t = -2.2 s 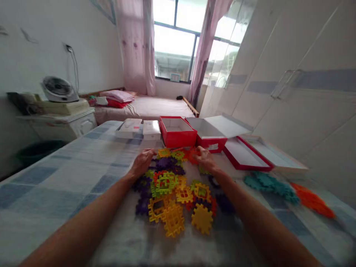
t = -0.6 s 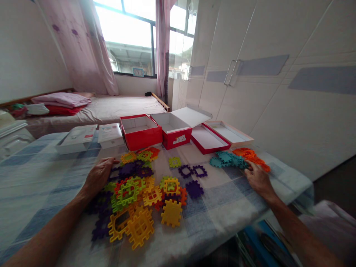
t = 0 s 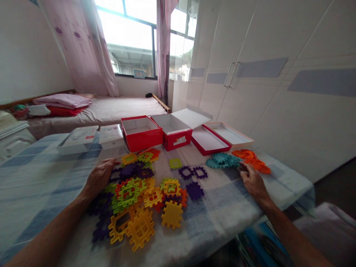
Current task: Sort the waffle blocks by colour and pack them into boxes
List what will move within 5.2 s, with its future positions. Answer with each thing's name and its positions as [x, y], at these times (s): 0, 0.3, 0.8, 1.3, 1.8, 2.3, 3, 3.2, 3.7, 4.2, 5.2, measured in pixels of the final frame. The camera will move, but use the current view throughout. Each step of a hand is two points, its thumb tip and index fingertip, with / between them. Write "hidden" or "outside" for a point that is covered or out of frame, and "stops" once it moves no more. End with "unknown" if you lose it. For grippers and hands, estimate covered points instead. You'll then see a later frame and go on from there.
bunch of orange waffle blocks: [152, 154] [152, 154] [152, 154] [152, 154] [152, 154] [152, 154] [156, 156] [164, 153] [145, 156] [155, 153] [195, 152]
right hand: [243, 171]/[239, 163] [243, 171]/[240, 160] [243, 171]/[240, 161] [231, 158]/[227, 152] [151, 161]/[140, 155] [158, 158]/[151, 152] [158, 153]/[158, 156] [164, 148]/[163, 151] [146, 152]/[147, 154] [153, 146]/[152, 150] [197, 145]/[194, 145]

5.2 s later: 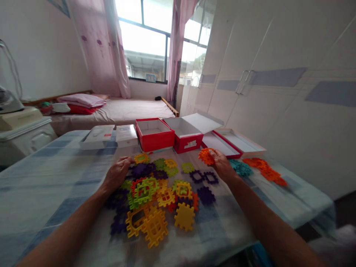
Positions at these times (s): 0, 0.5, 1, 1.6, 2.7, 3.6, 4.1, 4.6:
bunch of orange waffle blocks: [207, 156] [286, 162] [262, 167] hidden hidden hidden hidden hidden
orange frame waffle block: [137, 183] [137, 183] [137, 183] [137, 183] [136, 190] [139, 182] [188, 159] [265, 163]
right hand: [210, 150]/[206, 150] [287, 156]/[288, 154] [263, 158]/[266, 157] [177, 163]/[174, 157] [140, 183]/[139, 183] [143, 176]/[144, 178] [195, 159]/[195, 158] [272, 161]/[273, 163]

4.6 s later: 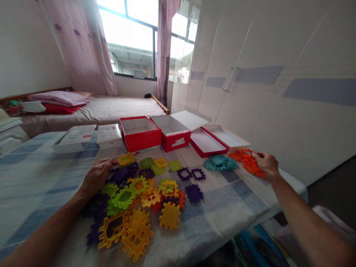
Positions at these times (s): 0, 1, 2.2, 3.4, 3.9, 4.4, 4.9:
bunch of green waffle blocks: [147, 163] [147, 163] [151, 164] [154, 158] [158, 163] [169, 153] [168, 165]
right hand: [255, 154]/[256, 155] [159, 176]/[146, 163] [152, 171]/[146, 167] [158, 157]/[157, 158] [158, 168]/[157, 159] [171, 156]/[171, 156] [170, 166]/[167, 160]

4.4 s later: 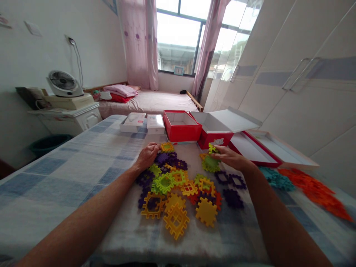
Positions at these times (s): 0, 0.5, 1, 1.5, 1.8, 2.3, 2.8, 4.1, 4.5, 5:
bunch of green waffle blocks: [212, 151] [206, 162] [196, 159] [264, 158] [306, 204] [309, 215] stops
green frame waffle block: [165, 182] [165, 182] [165, 182] [165, 182] [165, 182] [165, 182] [165, 182] [292, 201] [288, 206] [288, 206]
right hand: [210, 154]/[209, 155] [206, 164]/[202, 158] [199, 164]/[192, 151] [252, 158]/[247, 145] [298, 198]/[292, 188] [285, 186]/[281, 180] [173, 194]/[164, 175] [297, 215]/[290, 205] [291, 206]/[282, 192] [198, 187]/[199, 173]

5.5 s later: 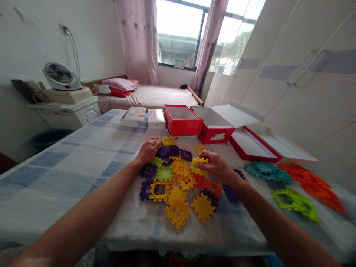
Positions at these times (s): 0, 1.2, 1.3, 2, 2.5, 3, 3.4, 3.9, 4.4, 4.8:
yellow frame waffle block: [200, 163] [182, 196] stops
green lattice waffle block: [198, 170] [188, 177] stops
bunch of orange waffle blocks: [209, 185] [216, 186] [216, 179] [200, 173] [198, 172] [198, 167] [271, 164] [321, 176] hidden hidden
right hand: [196, 164]/[200, 164] [210, 179]/[212, 180] [211, 171]/[212, 174] [197, 181]/[199, 173] [200, 180]/[198, 172] [201, 171]/[197, 166] [275, 164]/[273, 159] [317, 170]/[318, 168] [246, 156]/[241, 150] [187, 161]/[179, 157]

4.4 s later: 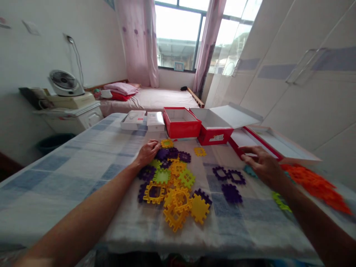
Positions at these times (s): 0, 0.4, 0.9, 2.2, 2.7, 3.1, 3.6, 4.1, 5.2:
bunch of yellow waffle blocks: [177, 168] [177, 168] [180, 165] [187, 160] [197, 183] [199, 219] [194, 192] [186, 181] [186, 181]
solid yellow waffle block: [199, 208] [199, 208] [199, 208] [199, 208] [199, 208] [199, 231] [192, 198] hidden hidden
right hand: [244, 156]/[239, 150] [186, 163]/[178, 159] [178, 169]/[181, 162] [193, 162]/[192, 161] [196, 182]/[198, 183] [200, 221]/[195, 216] [196, 192]/[199, 194] [190, 162]/[191, 156] [180, 165]/[183, 157]

